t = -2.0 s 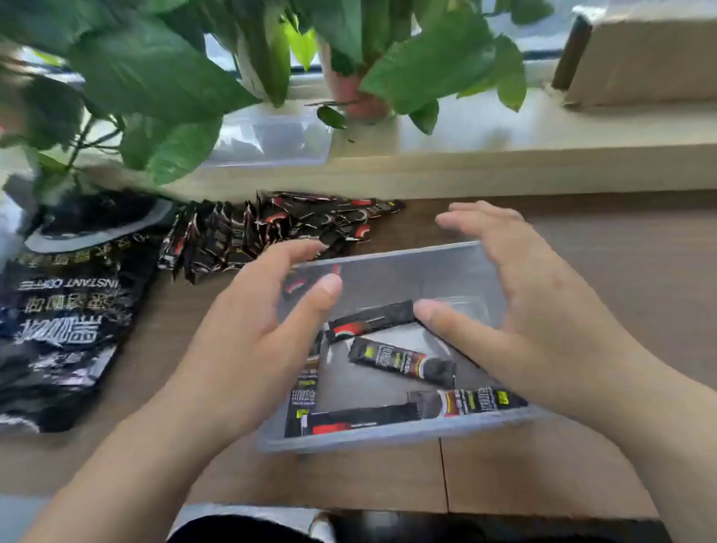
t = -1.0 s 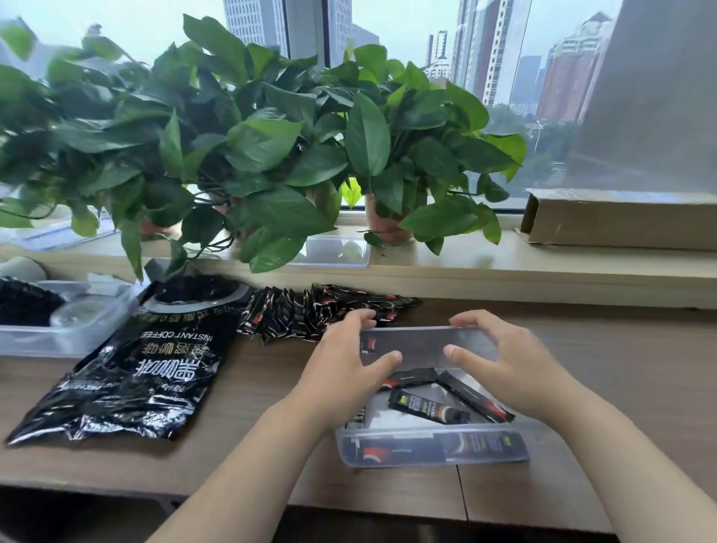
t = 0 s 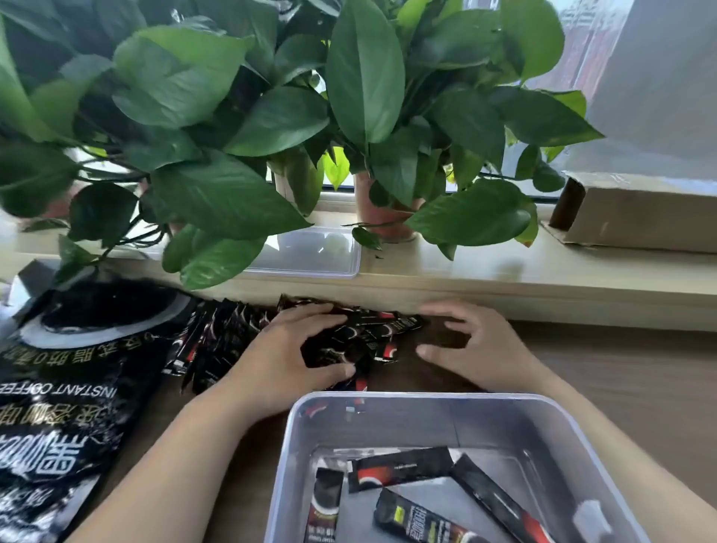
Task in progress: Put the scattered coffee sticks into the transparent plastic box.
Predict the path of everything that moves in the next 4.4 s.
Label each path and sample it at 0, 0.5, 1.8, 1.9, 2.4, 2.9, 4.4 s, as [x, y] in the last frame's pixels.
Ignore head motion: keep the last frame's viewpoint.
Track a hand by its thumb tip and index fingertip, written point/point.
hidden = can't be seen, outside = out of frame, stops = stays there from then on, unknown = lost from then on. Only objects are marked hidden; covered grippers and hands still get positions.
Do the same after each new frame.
bunch of black coffee sticks: [364, 334] [364, 341] [377, 466] [403, 510] [403, 510] [403, 510] hidden
bunch of black coffee sticks: hidden hidden [386, 365] [386, 365] [386, 365] [380, 360] [509, 376]
left hand: [352, 373]/[349, 316] [321, 359]/[334, 331] [381, 474]/[386, 423] [390, 461]/[388, 422] [352, 403]/[341, 329] [333, 354]/[346, 323] [356, 379]/[373, 373]
right hand: [419, 351]/[414, 314] [396, 352]/[386, 324] [503, 452]/[438, 407] [488, 410]/[441, 383] [416, 359]/[418, 325] [394, 365]/[390, 320] [533, 374]/[496, 373]

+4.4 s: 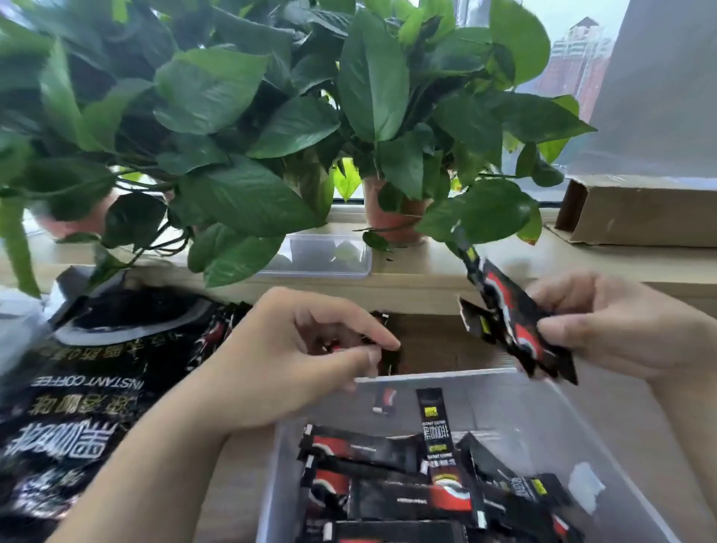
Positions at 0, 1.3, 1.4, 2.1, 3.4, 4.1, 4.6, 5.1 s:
bunch of black coffee sticks: [515, 313] [406, 502] [406, 502] [406, 502] hidden hidden hidden hidden
bunch of black coffee sticks: hidden [312, 297] [315, 293] [331, 276] [432, 520] hidden hidden hidden
small bunch of black coffee sticks: hidden [350, 341] [350, 341] [410, 355] [485, 417] [428, 442] stops
black coffee stick: hidden hidden hidden [348, 411] [354, 406] [385, 353] [415, 519] [415, 519]
black coffee stick: hidden hidden hidden hidden [387, 349] [447, 332] [426, 305] hidden
small bunch of black coffee sticks: hidden hidden hidden [327, 342] [327, 342] [328, 340] [329, 340] [309, 301]
left hand: [373, 353]/[389, 344] [304, 319]/[318, 281] [305, 314]/[320, 277] [325, 310]/[338, 259] [347, 428]/[334, 412] [375, 416]/[342, 390] [336, 370]/[325, 324] [297, 317]/[320, 287]
right hand: [541, 330]/[507, 337] [379, 369]/[365, 311] [378, 378]/[358, 329] [417, 376]/[404, 345] [500, 397]/[478, 410] [421, 346]/[420, 337] [449, 298]/[459, 308] [481, 285]/[454, 295]

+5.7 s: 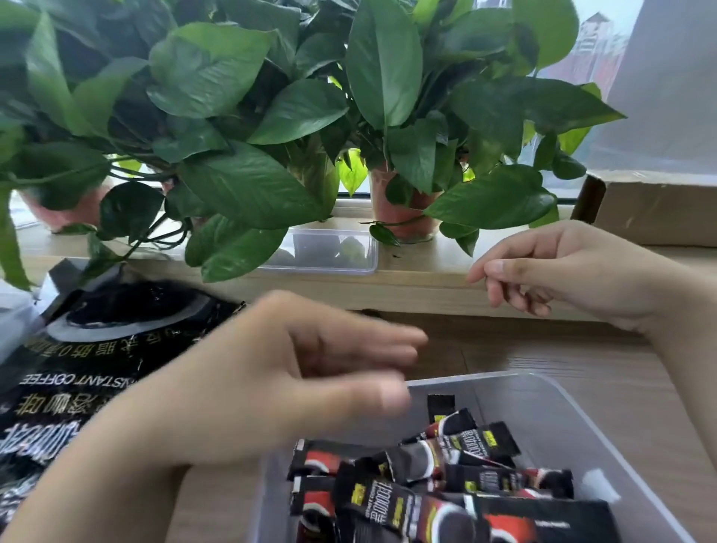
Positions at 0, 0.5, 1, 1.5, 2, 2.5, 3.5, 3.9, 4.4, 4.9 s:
black coffee stick: [329, 339] [333, 334] [360, 337] [346, 313] [389, 434] stops
black coffee stick: [353, 324] [356, 322] [399, 325] [515, 331] [526, 501] stops
small bunch of black coffee sticks: [219, 337] [219, 337] [219, 337] [229, 336] [237, 335] [245, 335] [276, 327] [277, 328] [286, 324] [285, 300]
left hand: [404, 401]/[431, 342] [332, 340]/[346, 329] [355, 325]/[379, 313] [358, 285]/[359, 275] [285, 309]/[278, 317] [280, 339]/[280, 314] [295, 330]/[259, 323] [293, 328]/[244, 322] [295, 335]/[278, 309] [276, 317]/[267, 326]
right hand: [485, 268]/[471, 282] [449, 320]/[435, 322] [418, 330]/[406, 310] [540, 319]/[531, 305] [524, 362]/[467, 360] [470, 322]/[443, 332] [458, 331]/[428, 338] [458, 327]/[426, 336] [451, 329]/[436, 336] [468, 308]/[456, 324]

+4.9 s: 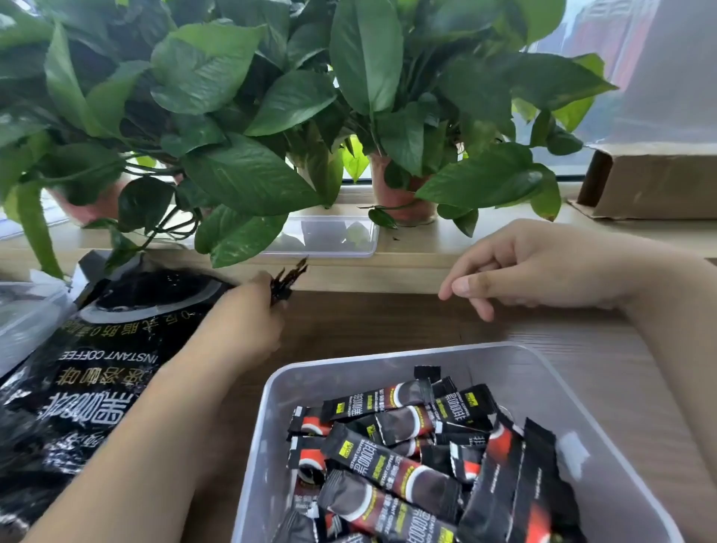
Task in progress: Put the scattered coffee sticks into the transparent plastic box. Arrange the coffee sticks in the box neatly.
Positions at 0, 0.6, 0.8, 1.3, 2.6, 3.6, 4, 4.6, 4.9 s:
transparent plastic box: [437, 459] [437, 459] [437, 459] [449, 527] outside stops
small bunch of black coffee sticks: [287, 282] [463, 385] [503, 405] [541, 408] hidden hidden hidden hidden hidden
left hand: [279, 298]/[271, 307] [485, 401]/[464, 353] [535, 415]/[493, 364] [322, 393]/[363, 393] [289, 431]/[358, 366] [286, 441]/[341, 353] [276, 435]/[349, 377] [280, 411]/[333, 354] [286, 403]/[334, 363]
right hand: [450, 283]/[441, 299] [489, 237]/[476, 255] [538, 250]/[518, 266] [592, 379]/[574, 380] [431, 487]/[411, 412] [368, 481]/[363, 447] [378, 433]/[369, 419] [368, 486]/[327, 512] [349, 473]/[317, 492]

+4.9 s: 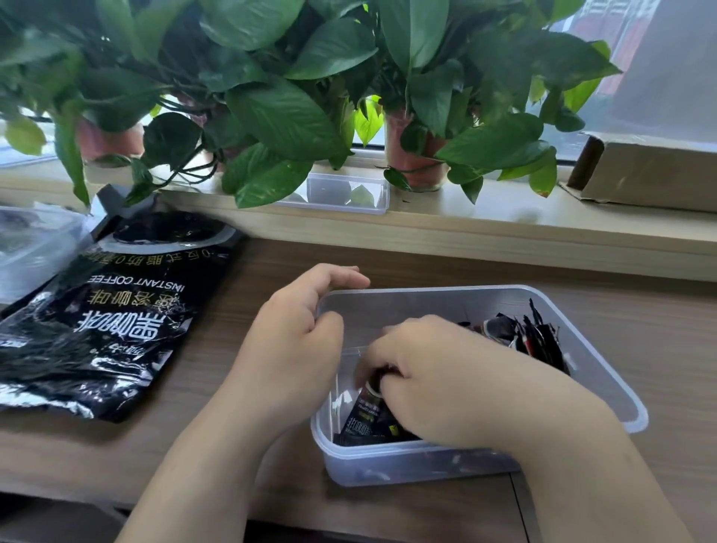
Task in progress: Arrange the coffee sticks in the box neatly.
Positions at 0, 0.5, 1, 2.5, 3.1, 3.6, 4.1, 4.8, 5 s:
stack of black coffee sticks: hidden hidden hidden [384, 265] [383, 327] [377, 322] [385, 326] [414, 326] [412, 311]
black coffee stick: hidden hidden hidden hidden hidden hidden [488, 398] [508, 301] [433, 318]
left hand: [321, 319]/[368, 285] [308, 320]/[364, 277] [322, 305]/[365, 294] [382, 264]/[352, 252] [365, 283]/[384, 277] [357, 275]/[332, 228] [375, 277]/[369, 275] [412, 279]/[408, 289] [421, 285]/[413, 294]
right hand: [380, 370]/[348, 389] [380, 371]/[368, 397] [411, 404]/[405, 330] [483, 349]/[475, 307] [482, 400]/[474, 356] [516, 395]/[468, 351] [475, 385]/[454, 364] [505, 250]/[519, 255] [430, 285]/[445, 290]

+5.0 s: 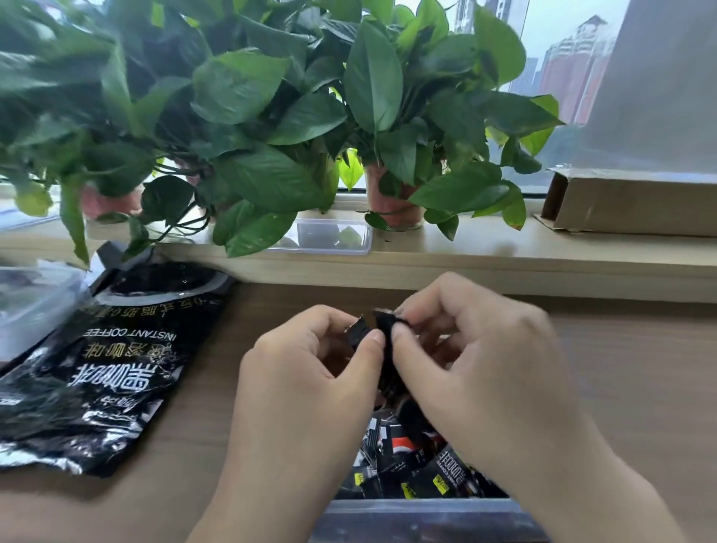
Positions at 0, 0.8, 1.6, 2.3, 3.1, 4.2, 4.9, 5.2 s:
stack of black coffee sticks: [379, 353] [391, 346] [382, 356] [384, 341] [260, 315] [315, 330] [313, 344] [300, 341]
black coffee stick: [398, 358] [407, 354] [391, 361] [388, 344] hidden hidden hidden hidden
left hand: [386, 328]/[380, 336] [386, 349]/[363, 333] [370, 321]/[359, 341] [359, 322]/[339, 296] [257, 293]/[264, 295] [317, 327]/[325, 317] [306, 319]/[258, 264] [291, 317]/[277, 290]
right hand: [395, 327]/[407, 332] [385, 362]/[353, 318] [370, 358]/[339, 309] [372, 357]/[361, 332] [345, 387]/[340, 390] [323, 326]/[304, 316] [330, 383]/[312, 359] [322, 387]/[314, 357]

